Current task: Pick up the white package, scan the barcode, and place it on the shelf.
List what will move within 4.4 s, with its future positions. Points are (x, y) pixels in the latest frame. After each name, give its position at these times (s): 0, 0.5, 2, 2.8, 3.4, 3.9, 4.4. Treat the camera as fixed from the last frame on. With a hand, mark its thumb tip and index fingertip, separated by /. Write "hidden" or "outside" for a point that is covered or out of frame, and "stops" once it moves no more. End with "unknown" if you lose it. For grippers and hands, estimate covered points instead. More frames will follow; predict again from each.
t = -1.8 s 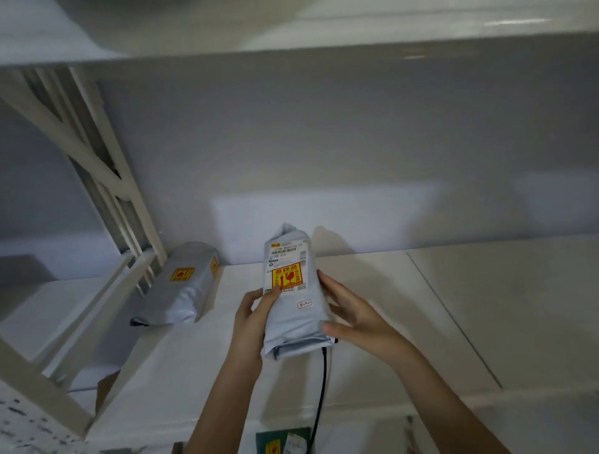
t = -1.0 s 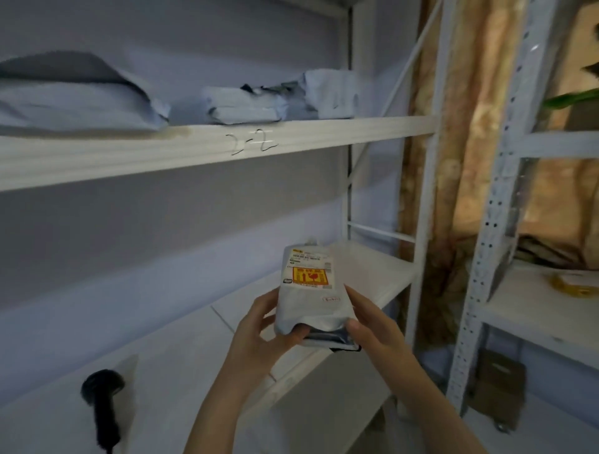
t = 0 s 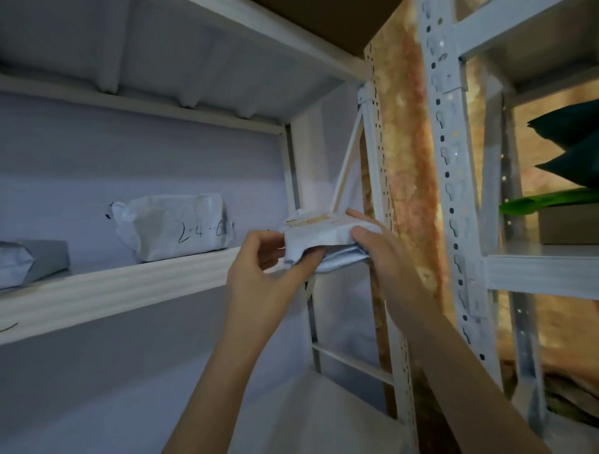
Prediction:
slim white package with yellow sticker on its label: (328, 240) (320, 215) hidden hidden hidden hidden hidden
left hand: (320, 246)/(296, 235) (316, 214)/(299, 208) outside unknown
right hand: (345, 230)/(336, 213) (331, 205)/(320, 210) outside unknown

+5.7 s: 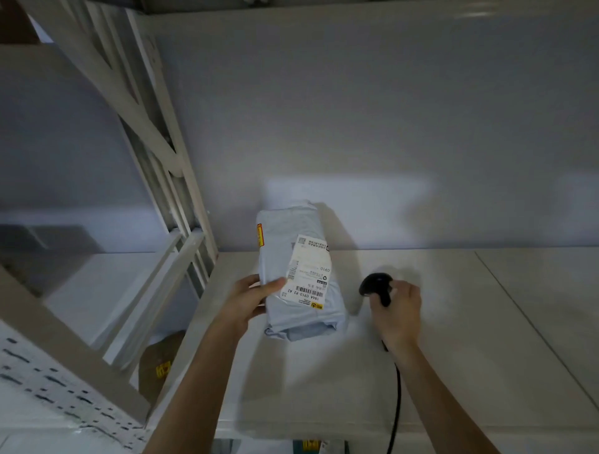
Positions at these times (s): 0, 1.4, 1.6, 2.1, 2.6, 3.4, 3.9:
wide white package with yellow side sticker: (298, 271) (293, 243) (291, 243) (290, 260) (337, 250) outside hidden
black handheld barcode scanner: (380, 295) (371, 320) (372, 317) (367, 299) (378, 319) (378, 319) hidden
left hand: (286, 283)/(277, 280) (304, 273)/(280, 261) (304, 274)/(279, 263) (289, 273)/(273, 269) (319, 250)/(300, 241) outside unknown
right hand: (375, 295)/(387, 286) (351, 332)/(361, 338) (352, 330)/(359, 335) (356, 295)/(362, 298) (380, 298)/(384, 284) unknown

